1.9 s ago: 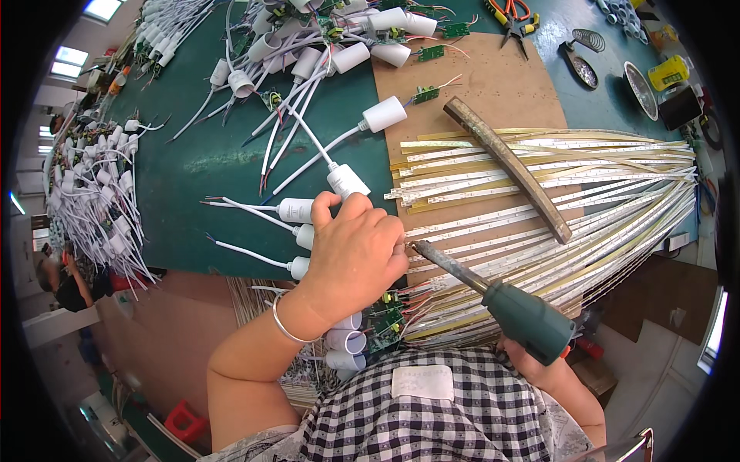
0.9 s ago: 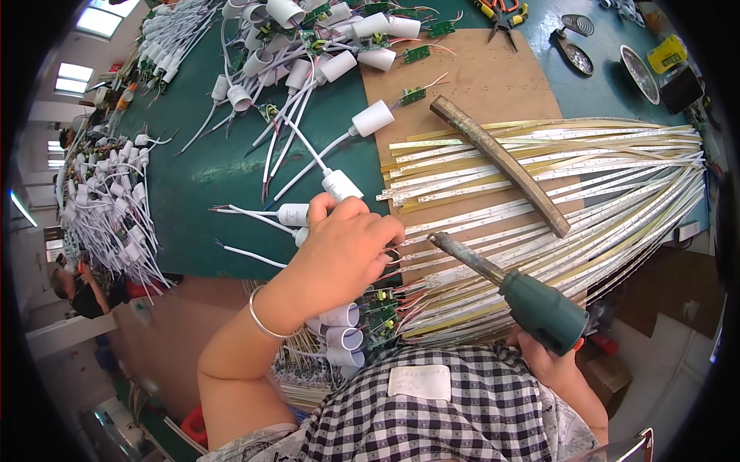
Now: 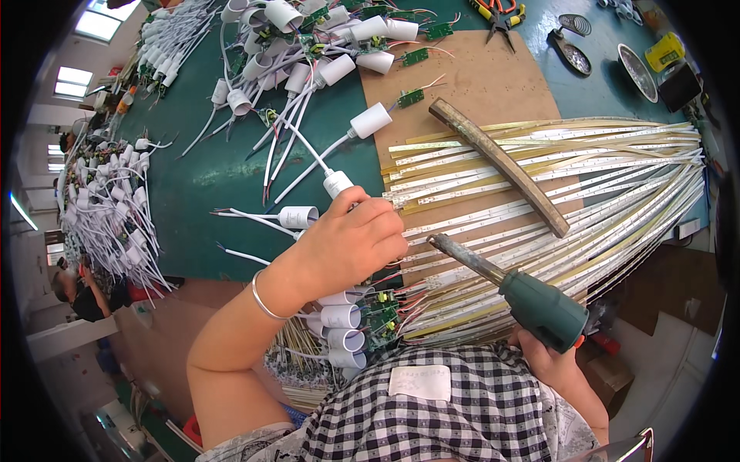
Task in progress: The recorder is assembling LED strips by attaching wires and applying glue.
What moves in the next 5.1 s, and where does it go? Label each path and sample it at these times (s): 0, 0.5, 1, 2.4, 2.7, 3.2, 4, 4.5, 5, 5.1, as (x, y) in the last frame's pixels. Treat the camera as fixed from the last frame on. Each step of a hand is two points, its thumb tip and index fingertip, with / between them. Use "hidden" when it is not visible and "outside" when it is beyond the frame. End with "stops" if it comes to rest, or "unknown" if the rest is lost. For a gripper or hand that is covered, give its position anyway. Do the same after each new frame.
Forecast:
green soldering gun: (534, 304) (535, 303) (535, 303) (523, 314) (516, 314) (555, 302) (561, 300) (584, 289) (593, 288) (594, 284)
white lamp socket with cable and circuit board: (339, 186) (338, 184) (336, 184) (328, 193) (330, 192) (330, 193) (330, 189) (339, 203) (328, 230) (324, 267)
left hand: (386, 254)/(394, 251) (378, 252)/(399, 252) (384, 264)/(394, 262) (388, 251)/(390, 246) (390, 248)/(391, 245) (391, 248)/(390, 245) (389, 247)/(389, 245) (314, 207)/(341, 187) (312, 243)/(337, 222) (319, 291)/(339, 264)
right hand: (514, 341)/(514, 322) (516, 338)/(513, 316) (517, 338)/(514, 315) (506, 346)/(504, 323) (501, 345)/(499, 318) (526, 334)/(522, 301) (537, 332)/(532, 295) (550, 324)/(560, 282) (559, 321)/(571, 280) (563, 315)/(576, 274)

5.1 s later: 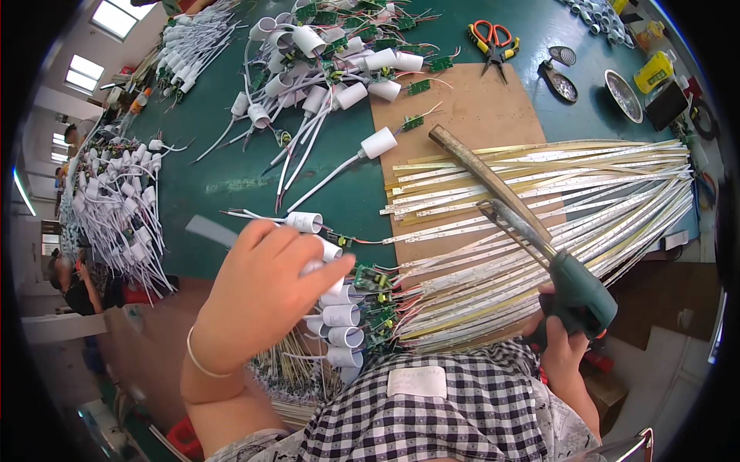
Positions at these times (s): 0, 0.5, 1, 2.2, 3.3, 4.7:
green soldering gun: (576, 288) (586, 272) (593, 267) (603, 253) (490, 200) (568, 290)
white lamp socket with cable and circuit board: (378, 143) (378, 143) (378, 143) hidden (364, 232) (324, 201)
left hand: (319, 294)/(339, 269) (364, 244)/(367, 234) (377, 179)/(377, 157) (377, 172)/(378, 154) (426, 264)/(429, 251) (378, 250)/(385, 245)
right hand: (548, 319)/(558, 280) (558, 307)/(559, 270) (564, 300)/(561, 268) (576, 284)/(556, 258) (445, 250)/(441, 244) (530, 330)/(529, 291)

